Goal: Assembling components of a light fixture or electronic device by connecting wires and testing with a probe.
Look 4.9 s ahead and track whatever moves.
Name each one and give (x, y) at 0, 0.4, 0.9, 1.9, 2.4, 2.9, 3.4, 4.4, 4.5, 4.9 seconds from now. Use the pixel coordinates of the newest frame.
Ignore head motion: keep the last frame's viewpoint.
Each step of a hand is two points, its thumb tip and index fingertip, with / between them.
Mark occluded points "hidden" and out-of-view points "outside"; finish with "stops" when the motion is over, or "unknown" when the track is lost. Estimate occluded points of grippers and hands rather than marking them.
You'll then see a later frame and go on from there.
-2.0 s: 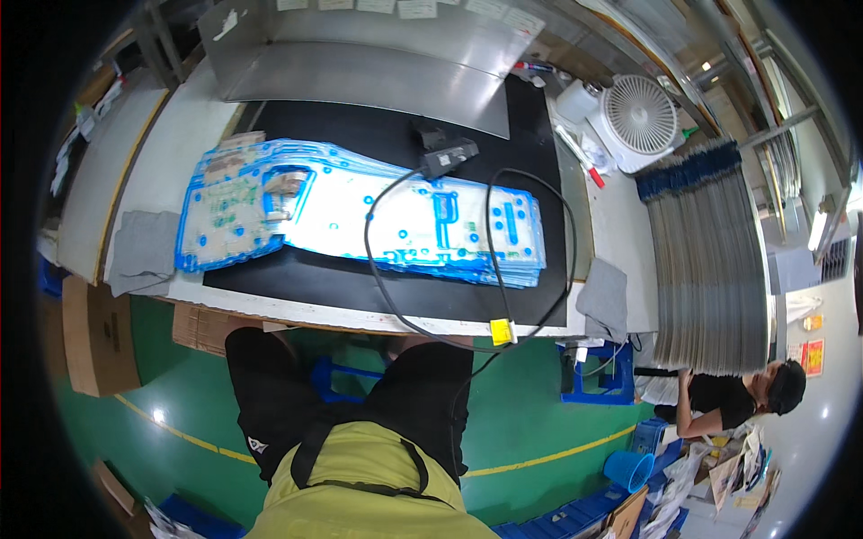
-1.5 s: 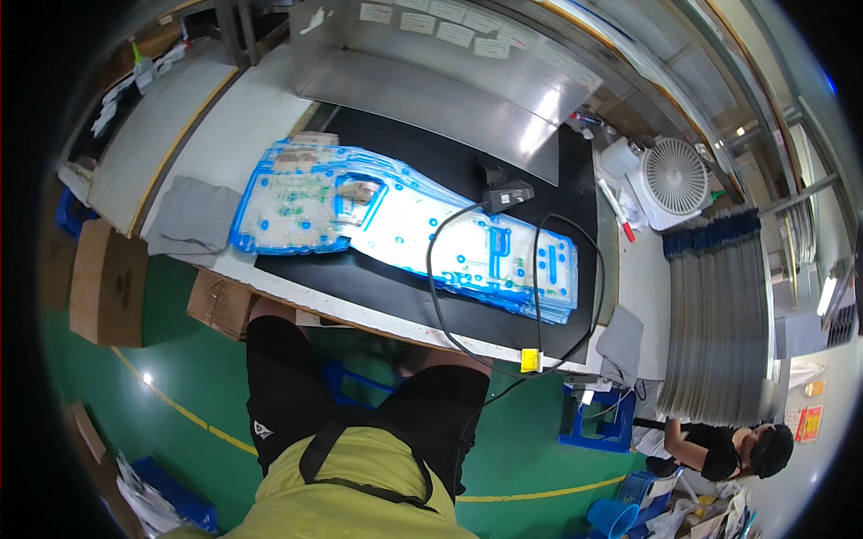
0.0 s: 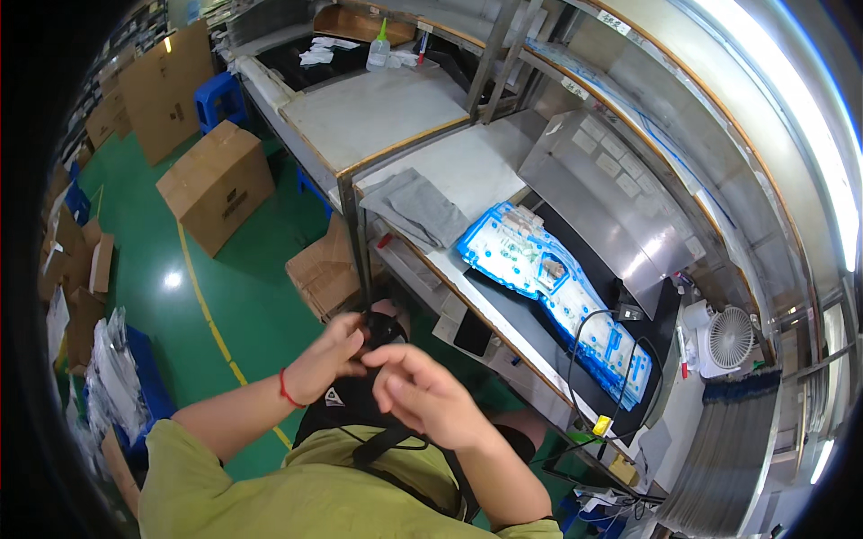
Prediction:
black strap-on device with plain cable: (379, 333) (396, 324) (491, 326) (480, 344) (453, 331) (439, 342) (420, 361) (406, 357) (443, 315) (349, 110)
left hand: (355, 331)/(369, 326) (411, 332)/(418, 306) (432, 301)/(450, 316) (501, 340)/(460, 213) (536, 244)/(504, 160) (506, 221)/(507, 198) (419, 161)/(439, 158) (526, 242)/(548, 242) (493, 139)/(514, 145) outside
right hand: (388, 382)/(366, 355) (459, 373)/(438, 355) (474, 339)/(503, 309) (459, 348)/(500, 330) (432, 336)/(472, 321) (414, 346)/(451, 326) (398, 370)/(437, 346) (413, 335)/(384, 328) (365, 365)/(337, 358) (329, 386)/(328, 385)

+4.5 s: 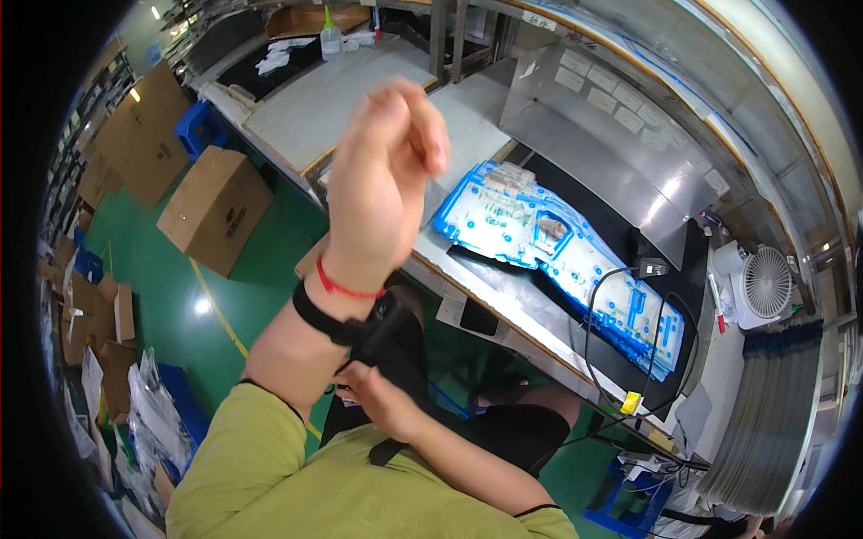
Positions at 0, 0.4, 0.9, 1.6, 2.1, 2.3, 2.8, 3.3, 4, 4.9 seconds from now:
black strap-on device with plain cable: (379, 330) (269, 119) (248, 375) (239, 474) (249, 482) (255, 496) (247, 513) (242, 514) (273, 529) (248, 520)
right hand: (357, 374)/(331, 369) (337, 395)/(337, 394) (378, 318)/(373, 293) (335, 481)/(327, 463) (290, 413)/(294, 410) (292, 439)/(298, 431) (336, 498)/(322, 485) (325, 451)/(324, 442) (316, 464)/(316, 456) (318, 477)/(309, 480)

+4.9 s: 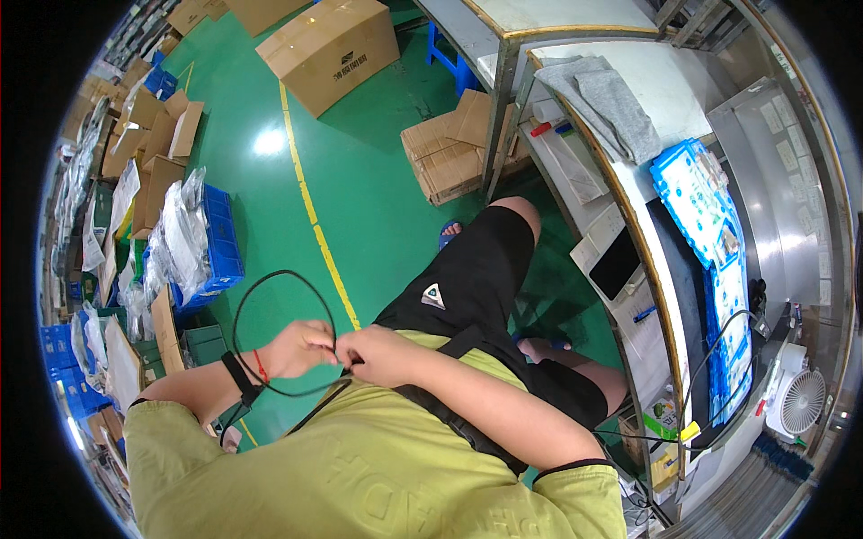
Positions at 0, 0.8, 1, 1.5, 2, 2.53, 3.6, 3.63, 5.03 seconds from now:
black strap-on device with yellow-tagged cable: (759, 325) (759, 325) (759, 325) (759, 325) (759, 325) (759, 325) (759, 325) (759, 325) (755, 417)
black strap-on device with plain cable: (249, 396) (284, 407) (278, 396) hidden hidden hidden hidden hidden hidden
left hand: (332, 360)/(338, 356) (356, 352)/(361, 341) (338, 349)/(343, 342) (231, 246)/(243, 249) unknown
right hand: (356, 370)/(344, 369) (344, 351)/(336, 342) (342, 355)/(334, 346) (359, 375)/(336, 356) (321, 381)/(319, 379) (629, 415)/(646, 388) (563, 384)/(564, 365) (564, 385)/(565, 366) (774, 425)/(796, 385)

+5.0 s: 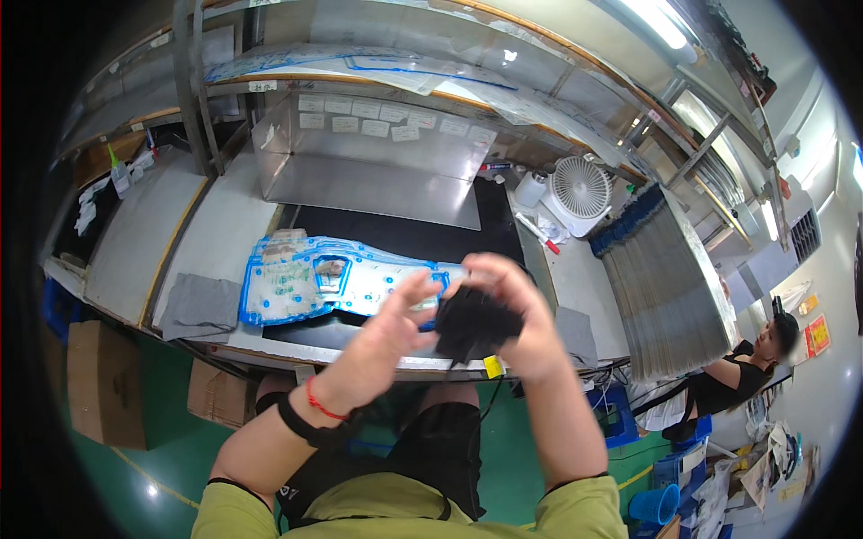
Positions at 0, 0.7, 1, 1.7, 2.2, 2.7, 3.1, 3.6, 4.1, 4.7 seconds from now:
black strap-on device with yellow-tagged cable: (475, 323) (454, 357) (462, 380) (461, 420) (481, 437) (525, 468) (532, 490) (623, 531) outside (684, 509)
left hand: (400, 319)/(422, 279) (461, 386)/(453, 355) (461, 398)/(457, 364) (473, 438)/(481, 404) (485, 457)/(498, 417) (466, 440)/(467, 410) (483, 426)/(480, 403) (500, 440)/(505, 430) (472, 511)/(479, 499) (542, 477)/(554, 435)
right hand: (480, 316)/(469, 260) (470, 381)/(471, 370) (481, 383)/(492, 351) (496, 387)/(575, 326) (556, 347)/(584, 335) (575, 373)/(566, 373) (524, 409)/(507, 404) (663, 449)/(655, 448) (620, 482)/(613, 477) (757, 444)/(753, 427)

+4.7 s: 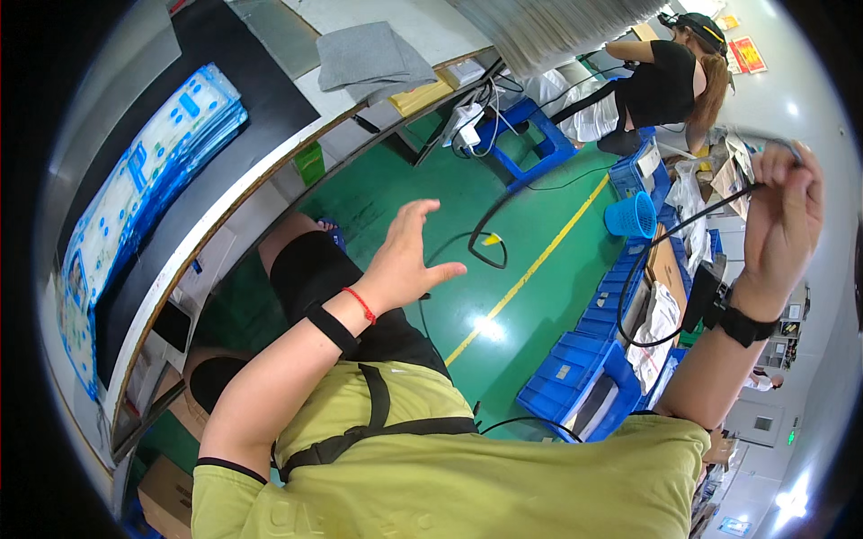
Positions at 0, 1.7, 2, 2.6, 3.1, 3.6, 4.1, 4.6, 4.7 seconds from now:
black strap-on device with yellow-tagged cable: (704, 296) (454, 350) (475, 342) (566, 411) (533, 440) (527, 428) hidden hidden hidden
left hand: (457, 270)/(437, 205) (322, 261)/(325, 253) (322, 249)/(329, 243) (442, 430)/(429, 412) (443, 394)/(439, 389) (450, 397)/(448, 393) (460, 425)/(455, 420) (435, 397)/(431, 394) (443, 400)/(437, 396)
right hand: (800, 174)/(782, 135) (391, 302)/(383, 291) (425, 277)/(415, 270) (486, 419)/(480, 418) (450, 391)/(453, 374) (466, 380)/(451, 389) (479, 355)/(485, 364) (510, 397)/(502, 384) (528, 402)/(518, 399)

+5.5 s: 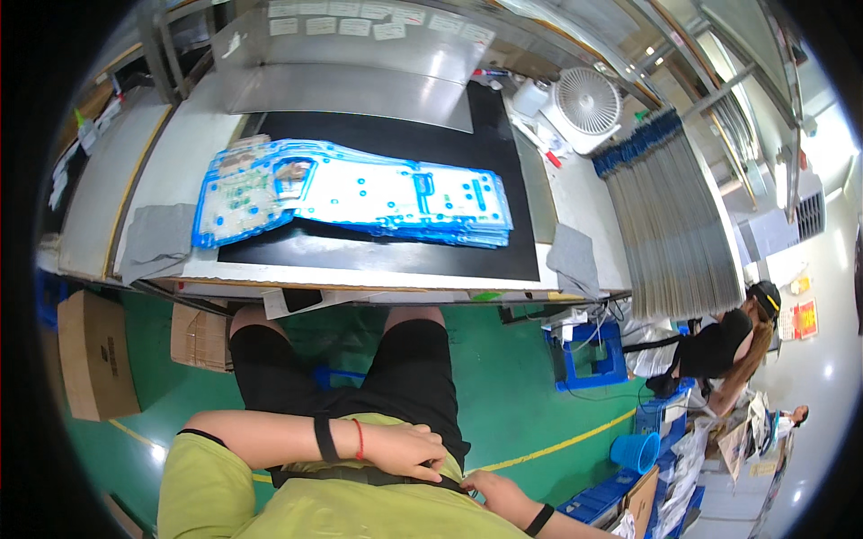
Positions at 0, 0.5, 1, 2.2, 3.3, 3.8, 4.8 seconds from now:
stack of blue-edged white plastic panels: (353, 191) (353, 191) (353, 191) (353, 191) (353, 239) (347, 223) (367, 233)
left hand: (436, 481)/(429, 467) (393, 382)/(391, 377) (380, 293)/(372, 249) (451, 411)/(457, 392) (378, 405)/(377, 394) (378, 366)/(381, 352) (248, 200)/(230, 166)
right hand: (462, 498)/(458, 482) (469, 486)/(461, 472) (446, 344)/(439, 335) (447, 279)/(439, 261) (476, 265)/(465, 186) (478, 260)/(466, 179) (480, 324)/(517, 265)

